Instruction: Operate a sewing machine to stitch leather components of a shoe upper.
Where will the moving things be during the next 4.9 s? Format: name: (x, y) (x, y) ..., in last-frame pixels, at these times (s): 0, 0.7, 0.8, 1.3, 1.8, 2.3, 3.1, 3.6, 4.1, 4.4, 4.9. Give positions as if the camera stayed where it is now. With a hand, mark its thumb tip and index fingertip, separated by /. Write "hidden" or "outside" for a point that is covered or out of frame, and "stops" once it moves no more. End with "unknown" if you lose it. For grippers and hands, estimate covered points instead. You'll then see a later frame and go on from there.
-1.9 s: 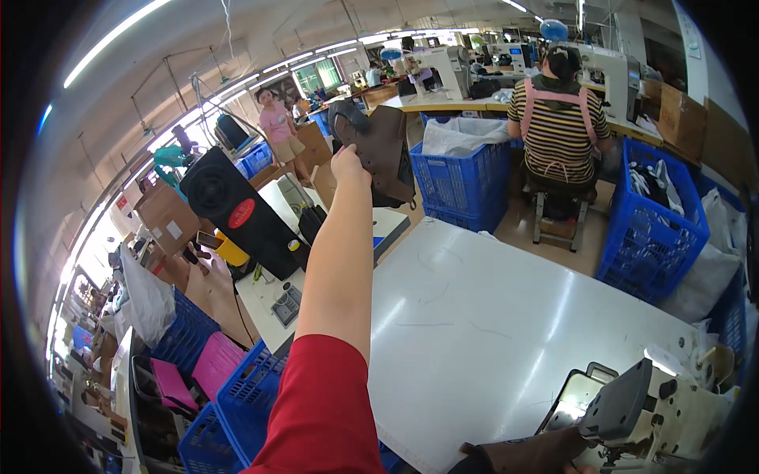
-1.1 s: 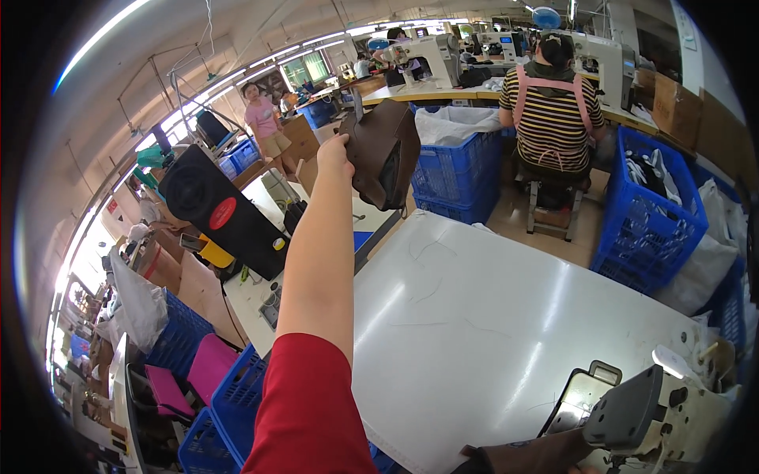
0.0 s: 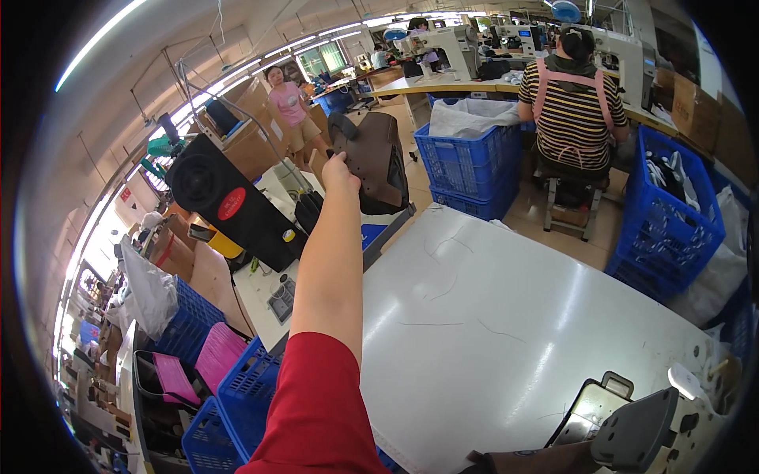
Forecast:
brown leather shoe upper: (375, 162) (390, 163) (391, 163) (394, 165) (396, 173) (393, 175) (402, 169) (399, 170) (398, 162) (362, 116) (362, 116)
brown leather shoe upper with black trim: (534, 462) (538, 461) (537, 461) (537, 461) (539, 462) (540, 462) (544, 459) (544, 459) (543, 458) (540, 456) outside
left hand: (342, 151)/(342, 145) (361, 154)/(359, 140) (364, 153)/(361, 139) (363, 151)/(354, 142) (366, 158)/(359, 150) (365, 158)/(363, 149) (371, 151)/(367, 148) (363, 151)/(360, 150) (361, 145)/(355, 142) (378, 144)/(381, 140) (460, 390)/(467, 391)
right hand: outside outside outside outside outside outside outside outside outside outside outside/(574, 469)

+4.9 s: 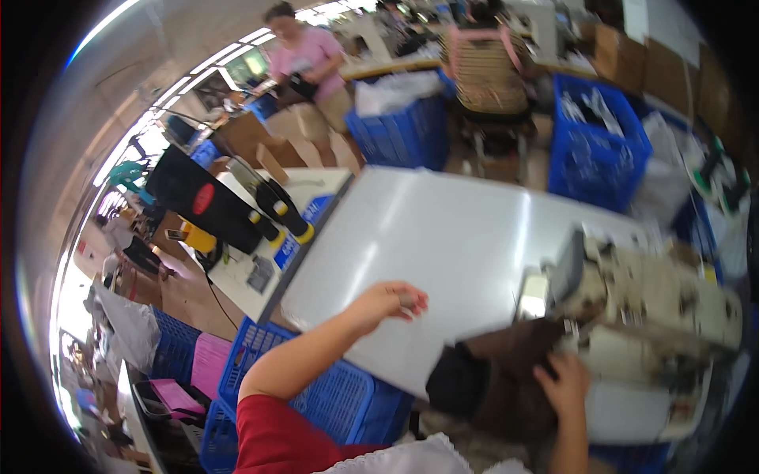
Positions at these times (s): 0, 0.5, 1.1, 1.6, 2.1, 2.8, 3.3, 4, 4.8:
brown leather shoe upper with black trim: (498, 379) (490, 378) (482, 391) (484, 391) (503, 388) (474, 395) (495, 386) (492, 392) (498, 385)
left hand: (414, 295)/(422, 297) (512, 333)/(495, 316) (508, 360)/(486, 325) (515, 356)/(500, 325) (527, 340)/(495, 321) (491, 350)/(463, 321) (519, 347)/(496, 321) (522, 344)/(496, 323) (524, 338)/(495, 314)
right hand: (532, 373)/(549, 357) (526, 368)/(539, 352) (527, 372)/(540, 355) (542, 365)/(543, 354) (573, 330)/(571, 325) (527, 352)/(526, 342) (555, 350)/(551, 342) (549, 354)/(551, 347) (545, 343)/(551, 339)

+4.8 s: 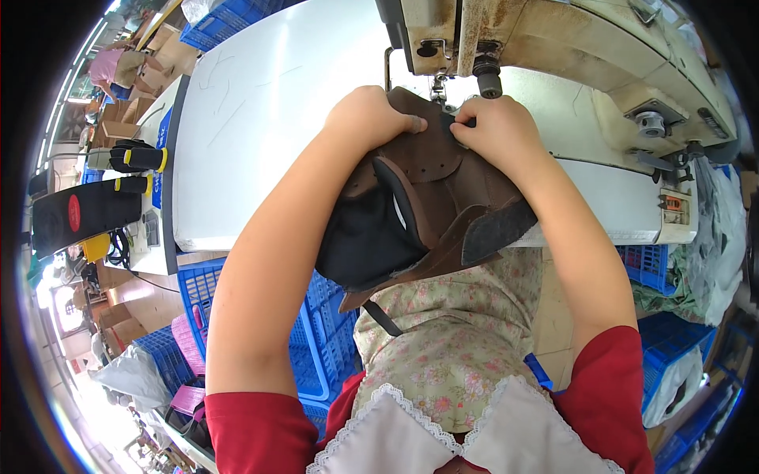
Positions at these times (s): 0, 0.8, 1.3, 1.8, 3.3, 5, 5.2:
brown leather shoe upper with black trim: (417, 201) (421, 202) (418, 200) (421, 189) (412, 187) stops
left hand: (423, 130)/(377, 118) (425, 124)/(381, 109) (425, 121)/(382, 108) (422, 112)/(386, 103) (416, 107)/(385, 104) (410, 124)/(376, 91) (413, 122)/(377, 89)
right hand: (456, 128)/(463, 123) (459, 119)/(466, 114) (462, 118)/(464, 117) (460, 106)/(469, 103) (451, 110)/(457, 108) (462, 117)/(459, 111) (461, 114)/(458, 109)

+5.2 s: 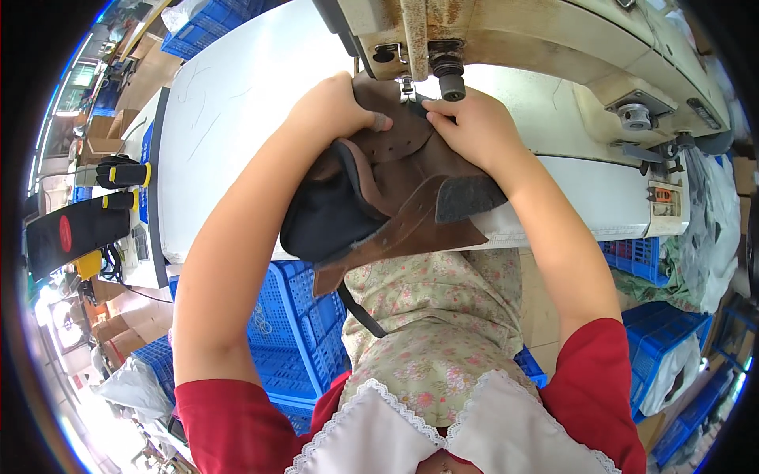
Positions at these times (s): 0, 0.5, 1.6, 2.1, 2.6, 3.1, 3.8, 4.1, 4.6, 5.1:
brown leather shoe upper with black trim: (385, 190) (388, 174) (366, 154) (343, 128) (332, 140) (332, 139) (331, 136) (330, 131) (326, 122) (327, 113)
left hand: (385, 125)/(349, 93) (383, 118)/(355, 87) (321, 90)/(294, 95) (442, 197)/(437, 160) (424, 154)/(424, 130) (407, 181)/(420, 146) (408, 179)/(422, 151) (399, 175)/(416, 147) (396, 166)/(417, 143) (379, 170)/(407, 148)
right hand: (433, 114)/(430, 109) (434, 109)/(433, 105) (452, 110)/(447, 101) (443, 109)/(433, 101) (435, 109)/(428, 104) (437, 115)/(435, 107) (440, 119)/(434, 113) (437, 116)/(433, 110) stops

